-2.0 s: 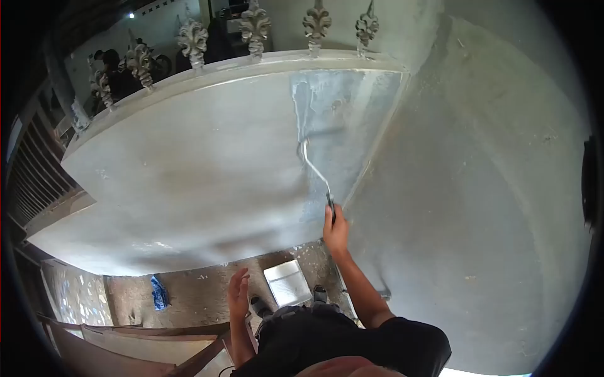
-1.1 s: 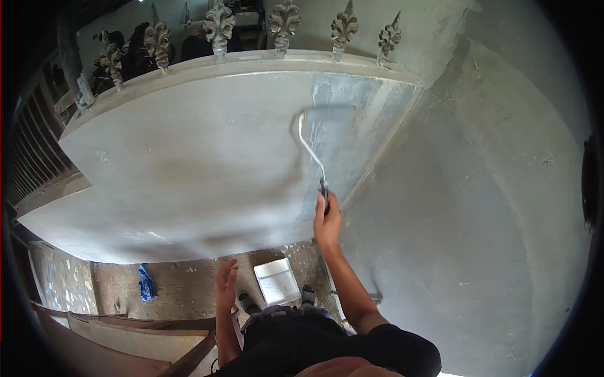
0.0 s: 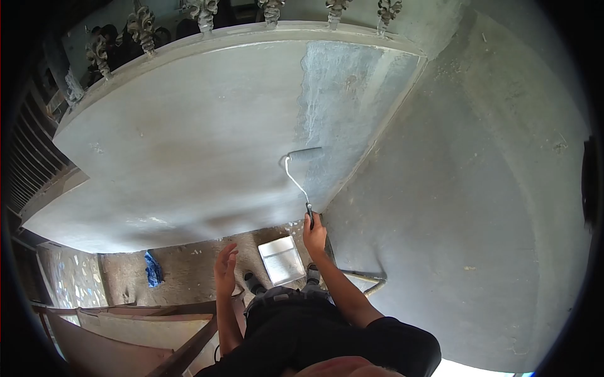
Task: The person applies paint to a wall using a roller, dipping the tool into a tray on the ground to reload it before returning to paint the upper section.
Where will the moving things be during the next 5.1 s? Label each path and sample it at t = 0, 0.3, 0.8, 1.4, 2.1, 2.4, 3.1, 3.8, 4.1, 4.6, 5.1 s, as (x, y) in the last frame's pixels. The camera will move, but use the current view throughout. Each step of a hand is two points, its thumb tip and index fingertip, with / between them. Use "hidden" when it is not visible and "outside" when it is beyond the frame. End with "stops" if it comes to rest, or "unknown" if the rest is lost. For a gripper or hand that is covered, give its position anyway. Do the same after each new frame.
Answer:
paint roller with black handle: (297, 184) (305, 144) (297, 184) (301, 156) (300, 182) (297, 189) (315, 116) (342, 142) (367, 94) (373, 118) (347, 161)
right hand: (308, 216)/(310, 214) (313, 182)/(314, 178) (308, 216)/(310, 215) (310, 190)/(312, 188) (309, 215)/(311, 214) (305, 218)/(308, 217) (327, 161)/(329, 159) (347, 182)/(345, 183) (370, 141)/(367, 146) (374, 157)/(368, 160) (352, 193)/(351, 198)

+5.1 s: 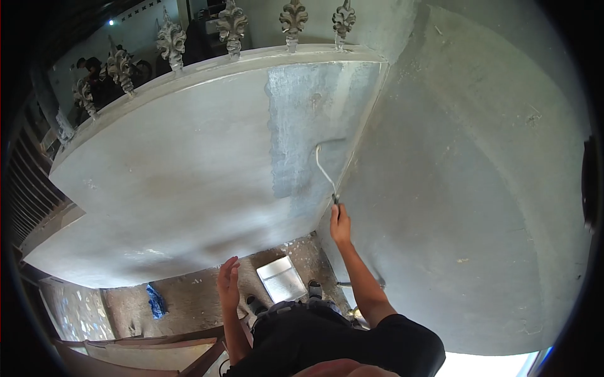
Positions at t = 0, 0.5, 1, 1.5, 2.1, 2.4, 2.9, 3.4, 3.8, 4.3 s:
paint roller with black handle: (327, 175) (348, 121) (336, 171) (331, 191) (331, 191) (345, 143) (327, 183) (313, 170) (308, 193) (300, 228)
right hand: (335, 206)/(335, 211) (357, 158)/(355, 166) (347, 199)/(346, 205) (344, 215)/(346, 218) (345, 214)/(346, 216) (357, 178)/(357, 181) (336, 212)/(337, 215) (323, 202)/(324, 207) (318, 220)/(320, 223) (311, 241)/(316, 241)

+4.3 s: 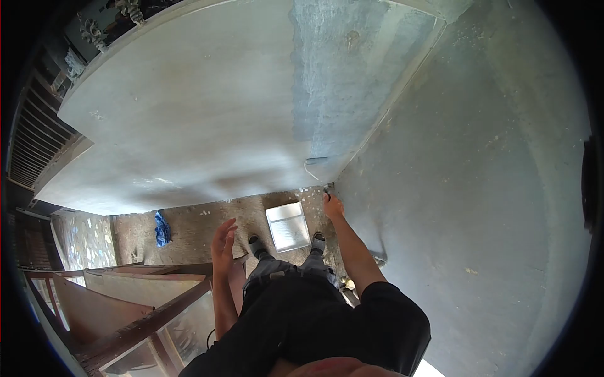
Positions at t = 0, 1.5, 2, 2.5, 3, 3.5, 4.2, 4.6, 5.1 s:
paint roller with black handle: (315, 177) (319, 171) (304, 236) (283, 225) (280, 217) (282, 226) (280, 225) (281, 228) (280, 230)
left hand: (231, 233)/(231, 221) (241, 275)/(241, 275) (256, 310)/(256, 309) (283, 348)/(286, 348) (285, 345)/(291, 345) (278, 332)/(282, 335) (259, 295)/(263, 296) stops
right hand: (324, 194)/(329, 195) (326, 194)/(329, 197) (310, 243)/(315, 243) (289, 235)/(294, 233) (285, 226)/(289, 225) (291, 237)/(294, 234) (288, 235)/(295, 241) stops

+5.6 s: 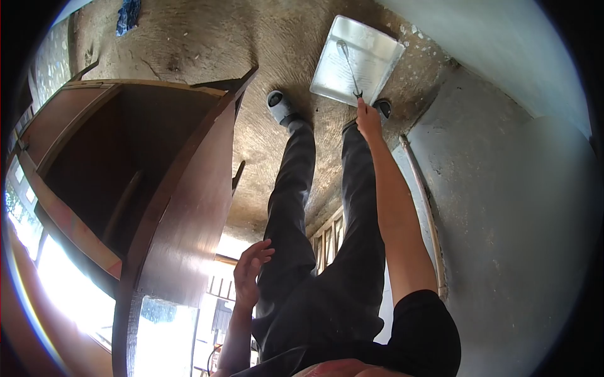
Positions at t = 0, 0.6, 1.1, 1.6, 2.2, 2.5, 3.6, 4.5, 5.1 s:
paint roller with black handle: (351, 70) (356, 86) (363, 85) (369, 88) (363, 100) (363, 100) (366, 102) (411, 151) hidden
left hand: (255, 258)/(261, 242) (269, 262)/(274, 244) (282, 268)/(286, 247) (280, 271)/(285, 250) (271, 276)/(277, 253) (272, 276)/(277, 253) (285, 299)/(290, 266) outside unknown
right hand: (358, 98)/(358, 113) (365, 109)/(366, 121) (375, 111)/(378, 122) (379, 113)/(380, 123) (373, 123)/(377, 134) (369, 121)/(373, 132) (374, 131)/(376, 139) (416, 182)/(405, 185) unknown

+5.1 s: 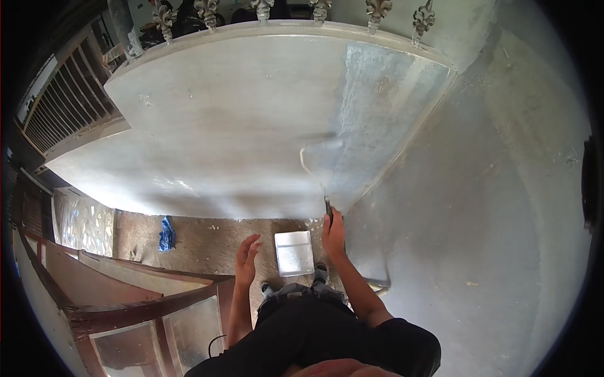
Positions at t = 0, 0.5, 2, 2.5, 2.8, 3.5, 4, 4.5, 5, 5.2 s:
paint roller with black handle: (312, 173) (319, 92) (322, 201) (326, 163) (320, 102) (329, 181) (290, 94) (315, 172) (304, 88) (300, 81)
left hand: (254, 245)/(255, 235) (242, 253)/(243, 243) (245, 260)/(246, 252) (249, 257)/(251, 247) unknown
right hand: (327, 216)/(330, 208) (331, 146)/(336, 133) (327, 223)/(331, 219) (335, 200)/(340, 190) (336, 154)/(341, 139) (337, 216)/(343, 207) (319, 144)/(322, 128) (323, 206)/(328, 196) (318, 139)/(325, 124) (314, 135)/(322, 120)

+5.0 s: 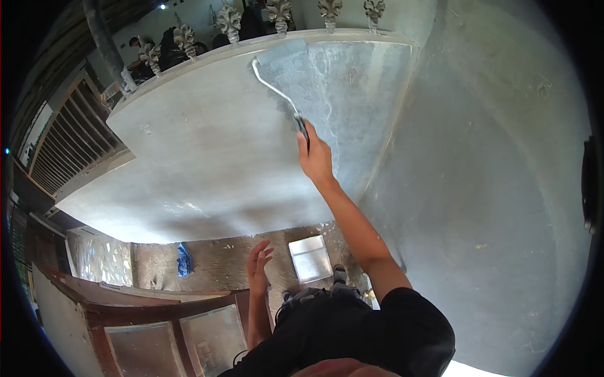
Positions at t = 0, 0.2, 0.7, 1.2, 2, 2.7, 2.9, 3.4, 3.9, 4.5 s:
paint roller with black handle: (279, 93) (275, 88) (266, 89) (261, 100) (253, 123) (230, 100) (254, 131) (246, 133) (229, 105) (210, 112)
right hand: (300, 135)/(305, 121) (296, 133)/(301, 118) (284, 136)/(289, 121) (277, 145)/(283, 131) (271, 164)/(274, 148) (252, 145)/(256, 128) (273, 167)/(277, 153) (275, 164)/(275, 148) (270, 122)/(266, 107) (253, 115)/(248, 101)

